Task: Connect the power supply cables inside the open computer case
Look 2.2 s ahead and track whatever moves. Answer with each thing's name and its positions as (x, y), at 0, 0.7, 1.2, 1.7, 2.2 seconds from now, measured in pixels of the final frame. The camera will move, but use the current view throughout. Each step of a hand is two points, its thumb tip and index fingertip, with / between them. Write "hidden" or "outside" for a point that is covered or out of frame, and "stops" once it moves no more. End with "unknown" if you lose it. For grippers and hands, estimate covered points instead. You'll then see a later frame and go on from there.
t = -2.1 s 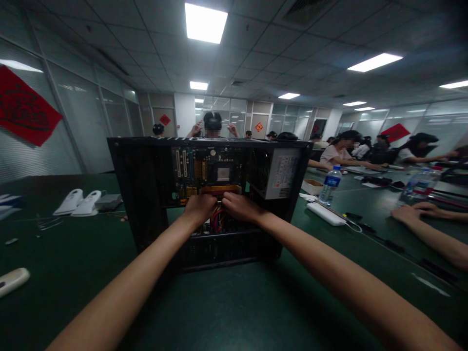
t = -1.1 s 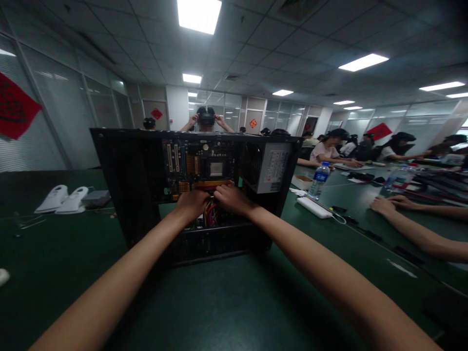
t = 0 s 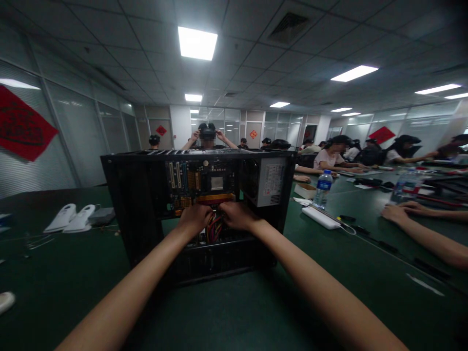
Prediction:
multicolored power cable bundle with black connector: (215, 223) (216, 223) (216, 224) (218, 233) hidden
left hand: (212, 214)/(213, 215) (212, 213)/(212, 215) (212, 213)/(211, 216) (216, 225)/(213, 223) (219, 234)/(224, 230)
right hand: (225, 216)/(221, 214) (226, 214)/(222, 213) (226, 215)/(222, 212) (219, 220)/(211, 215) (218, 227)/(214, 223)

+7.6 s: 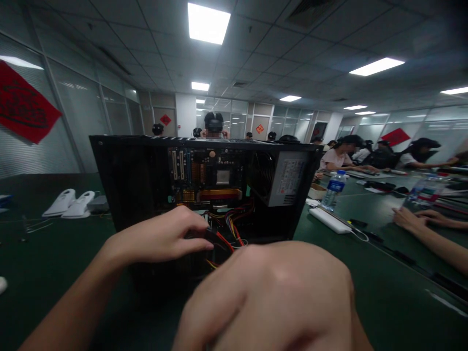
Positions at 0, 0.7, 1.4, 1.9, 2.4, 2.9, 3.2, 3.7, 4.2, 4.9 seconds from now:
multicolored power cable bundle with black connector: (222, 242) (240, 213) (228, 218) (225, 221) (213, 212) (210, 213) (210, 211) (216, 216) (218, 223) (221, 218)
left hand: (214, 247)/(204, 255) (212, 239)/(214, 238) (216, 219)/(212, 211) (214, 226)/(213, 204) (204, 220)/(215, 190) (203, 221)/(212, 195) (203, 223)/(212, 196) (205, 223)/(213, 197) (206, 226)/(214, 199) (207, 219)/(207, 193)
right hand: outside (236, 198)/(225, 176) (226, 205)/(208, 186) (216, 203)/(198, 192) (205, 215)/(198, 177) (207, 219)/(198, 183) (208, 219)/(194, 183) (210, 220)/(192, 186) (205, 216)/(194, 186) (216, 207)/(205, 206)

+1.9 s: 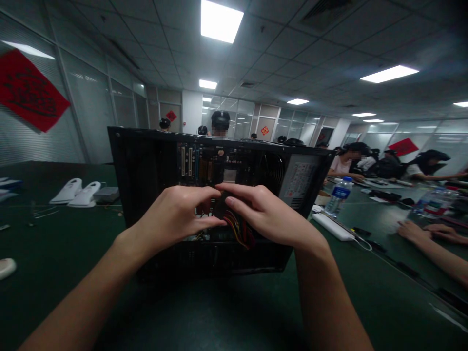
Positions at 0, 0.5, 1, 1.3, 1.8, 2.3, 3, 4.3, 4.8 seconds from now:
multicolored power cable bundle with black connector: (233, 218) (221, 209) (217, 209) (218, 208) (223, 213) (225, 220) (227, 215) (222, 222) (221, 222)
left hand: (221, 223)/(221, 201) (211, 216)/(223, 188) (210, 217)/(220, 192) (210, 220)/(220, 192) (212, 219)/(221, 194) (212, 223)/(221, 196) (213, 215)/(215, 189) (220, 217)/(214, 230) (215, 216)/(214, 227)
right hand: (226, 200)/(207, 187) (213, 211)/(207, 173) (215, 215)/(207, 179) (215, 215)/(203, 179) (217, 216)/(201, 181) (213, 212)/(203, 182) (222, 204)/(211, 202) (225, 212)/(224, 210) (226, 211)/(225, 210)

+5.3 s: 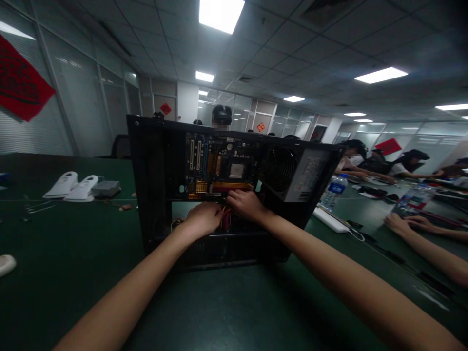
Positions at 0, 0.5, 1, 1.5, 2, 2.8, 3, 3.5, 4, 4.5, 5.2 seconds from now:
left hand: (222, 211)/(221, 219) (223, 210)/(219, 219) (224, 210)/(220, 219) (225, 211)/(222, 220) (226, 211)/(223, 219) (230, 199)/(227, 203) stops
right hand: (231, 204)/(229, 203) (234, 205)/(233, 204) (235, 201)/(232, 201) (235, 200)/(230, 200) (236, 199)/(231, 198) (236, 200)/(232, 199) (236, 202)/(232, 200) (238, 202)/(233, 201) (240, 201)/(233, 201) (240, 202)/(233, 200) (234, 202)/(230, 200)

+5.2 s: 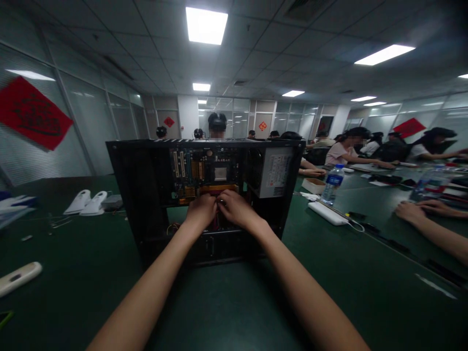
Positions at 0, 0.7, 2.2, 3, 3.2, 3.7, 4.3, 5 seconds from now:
multicolored power cable bundle with black connector: (217, 215) (218, 223) (226, 211) (221, 221) (216, 219) (212, 221) (215, 216) (220, 220)
left hand: (214, 203)/(214, 205) (212, 213)/(215, 212) (219, 228)/(222, 229) (222, 215)/(226, 211) (219, 210)/(222, 208) (203, 233)/(208, 226) (210, 216)/(213, 208) (214, 225)/(220, 209)
right hand: (220, 203)/(217, 202) (215, 212)/(206, 200) (215, 224)/(219, 230) (219, 206)/(215, 205) (214, 198)/(214, 202) (213, 194)/(215, 206) (211, 200)/(210, 207) (214, 205)/(213, 202)

